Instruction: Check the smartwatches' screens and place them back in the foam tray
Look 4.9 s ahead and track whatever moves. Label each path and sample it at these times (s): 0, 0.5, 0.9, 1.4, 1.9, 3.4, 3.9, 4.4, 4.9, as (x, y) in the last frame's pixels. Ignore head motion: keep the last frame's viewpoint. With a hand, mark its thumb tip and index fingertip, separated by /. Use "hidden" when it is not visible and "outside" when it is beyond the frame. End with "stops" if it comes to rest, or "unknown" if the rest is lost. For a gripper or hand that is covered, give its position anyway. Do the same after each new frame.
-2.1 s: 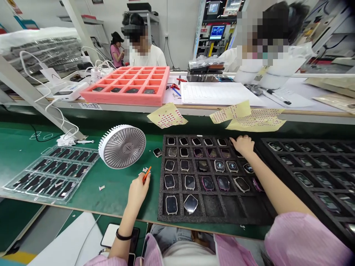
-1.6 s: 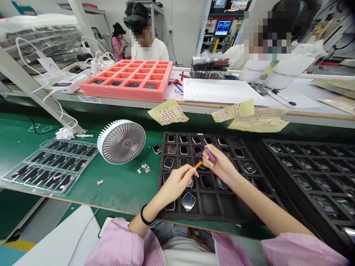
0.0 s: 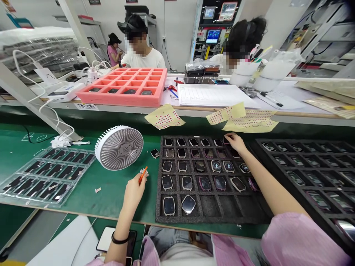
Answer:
orange stick tool: (143, 176) (142, 175) (168, 171) (200, 169) (200, 169) (156, 173) (195, 168) stops
silver smartwatch: (235, 154) (235, 151) (235, 149) (206, 166) (205, 167) hidden (235, 154) stops
purple smartwatch: (222, 154) (222, 154) (222, 154) (222, 154) (222, 154) (222, 151) (200, 163) stops
left hand: (145, 175)/(147, 181) (147, 174)/(145, 175) (170, 173)/(171, 176) (198, 171)/(200, 184) (198, 171)/(200, 184) (159, 173)/(159, 174) (194, 170)/(197, 179) (194, 169)/(194, 180) (193, 168)/(193, 181)
right hand: (224, 135)/(225, 137) (229, 142)/(233, 146) (231, 143)/(237, 148) (199, 155)/(202, 161) (198, 156)/(200, 164) (218, 151)/(226, 152) (196, 157)/(196, 158) (192, 157)/(195, 163) (194, 156)/(197, 164)

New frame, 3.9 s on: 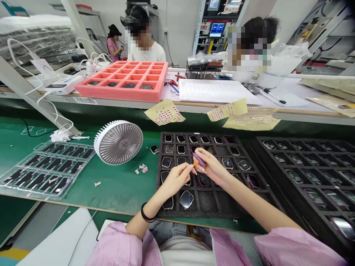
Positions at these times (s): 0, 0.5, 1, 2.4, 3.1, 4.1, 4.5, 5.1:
orange stick tool: (194, 164) (192, 164) (193, 163) (191, 163) (190, 164) (149, 166) (150, 168) (190, 163)
purple smartwatch: (199, 160) (198, 160) (198, 161) (197, 161) (196, 161) (221, 147) (221, 148) (221, 151)
purple smartwatch: (208, 150) (208, 150) (208, 150) (208, 150) (208, 150) (208, 150) (208, 150) (195, 159)
left hand: (193, 166)/(196, 175) (193, 165)/(193, 176) (192, 164)/(192, 177) (191, 164)/(190, 177) (190, 165)/(191, 177) (152, 167)/(149, 174) (154, 167)/(152, 166) (188, 164)/(190, 174)
right hand: (195, 153)/(195, 154) (192, 153)/(195, 159) (193, 152)/(196, 160) (192, 152)/(195, 161) (192, 154)/(193, 158) (217, 142)/(218, 143) (204, 147)/(211, 150) (190, 151)/(192, 153)

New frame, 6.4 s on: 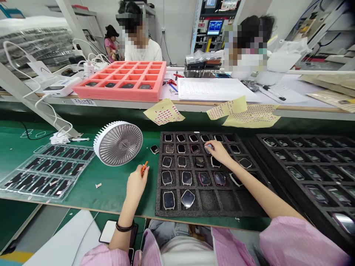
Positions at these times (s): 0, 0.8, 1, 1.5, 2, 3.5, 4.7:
orange stick tool: (144, 168) (182, 160) (183, 162) (184, 163) (165, 160) (174, 158) (175, 159)
purple smartwatch: (195, 149) (187, 155) (188, 157) (189, 160) (186, 155) (198, 150) (198, 150)
pale gold smartwatch: (181, 149) (181, 149) (181, 149) (181, 149) (181, 149) (179, 155) (180, 157)
left hand: (147, 168)/(146, 171) (182, 162)/(184, 170) (183, 162)/(184, 172) (182, 164)/(184, 174) (174, 160)/(171, 169) (173, 159)/(175, 168) (175, 161)/(177, 170)
right hand: (205, 145)/(206, 147) (184, 149)/(184, 150) (182, 150)/(184, 154) (181, 151)/(186, 158) (183, 151)/(184, 151) (173, 148)/(175, 150) (173, 148)/(177, 153)

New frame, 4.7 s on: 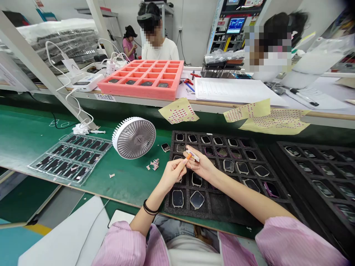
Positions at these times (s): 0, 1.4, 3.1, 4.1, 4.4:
orange stick tool: (188, 157) (167, 159) (153, 167) (166, 171) (166, 167)
pale gold smartwatch: (193, 156) (184, 144) hidden hidden hidden
silver smartwatch: (177, 157) (177, 157) (177, 157) (177, 162) (171, 168)
left hand: (188, 159)/(188, 168) (168, 161)/(169, 166) (158, 167)/(155, 173) (164, 172)/(170, 171) (164, 171)/(171, 174)
right hand: (187, 147)/(190, 152) (180, 144)/(184, 142) unknown

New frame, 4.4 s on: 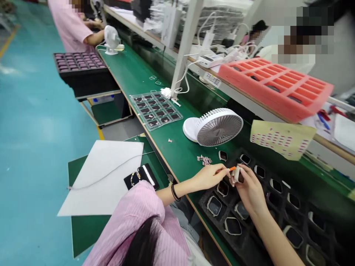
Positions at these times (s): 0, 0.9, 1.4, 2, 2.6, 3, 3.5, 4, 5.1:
orange stick tool: (231, 169) (260, 182) (233, 165) (218, 158) (252, 184) (262, 189) (268, 186) (222, 161) (312, 229)
silver smartwatch: (237, 174) (262, 183) (249, 174) (238, 173) stops
silver smartwatch: (248, 189) (248, 189) (248, 189) (248, 189) (262, 187) (275, 193) (279, 194) (261, 190) (262, 193)
black smartwatch: hidden (300, 216) (300, 216) (300, 216) (300, 216) (300, 216) (300, 216) hidden (350, 247)
left hand: (229, 171)/(230, 178) (265, 184)/(248, 190) (246, 169)/(230, 174) (224, 162)/(216, 165) (252, 184)/(245, 190) (266, 190)/(252, 197) (274, 189)/(255, 196) (229, 166)/(220, 169) (317, 233)/(290, 236)
right hand: (240, 168)/(238, 166) (270, 171)/(261, 182) (258, 171)/(254, 169) (254, 183)/(257, 186) (265, 183)/(263, 178) (279, 182)/(269, 184) (278, 183)/(270, 186) (260, 188)/(258, 185) (348, 231)/(327, 227)

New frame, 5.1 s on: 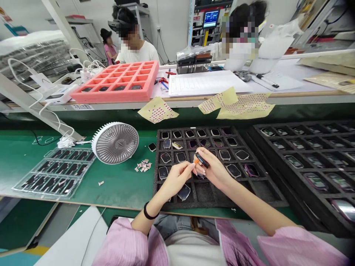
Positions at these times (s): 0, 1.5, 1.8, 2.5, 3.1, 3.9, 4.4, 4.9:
orange stick tool: (196, 162) (175, 158) (145, 165) (166, 142) (166, 162) (192, 166) (189, 164) (148, 165)
black smartwatch: (202, 160) (180, 157) (198, 153) (197, 154) stops
silver smartwatch: (212, 153) (212, 153) (212, 153) (212, 153) (209, 155) (196, 163) (196, 163) (211, 150)
left hand: (195, 164)/(196, 175) (179, 160)/(175, 166) (154, 163)/(149, 169) (168, 145)/(166, 142) (170, 163)/(170, 160) (188, 168)/(191, 179) (189, 165)/(189, 177) (154, 165)/(152, 172)
right hand: (197, 151)/(197, 154) (181, 154)/(180, 153) (195, 150)/(195, 149) (177, 141)/(174, 141) (206, 153)/(213, 156) (192, 153)/(195, 158) (191, 155)/(193, 160) (207, 151)/(206, 149)

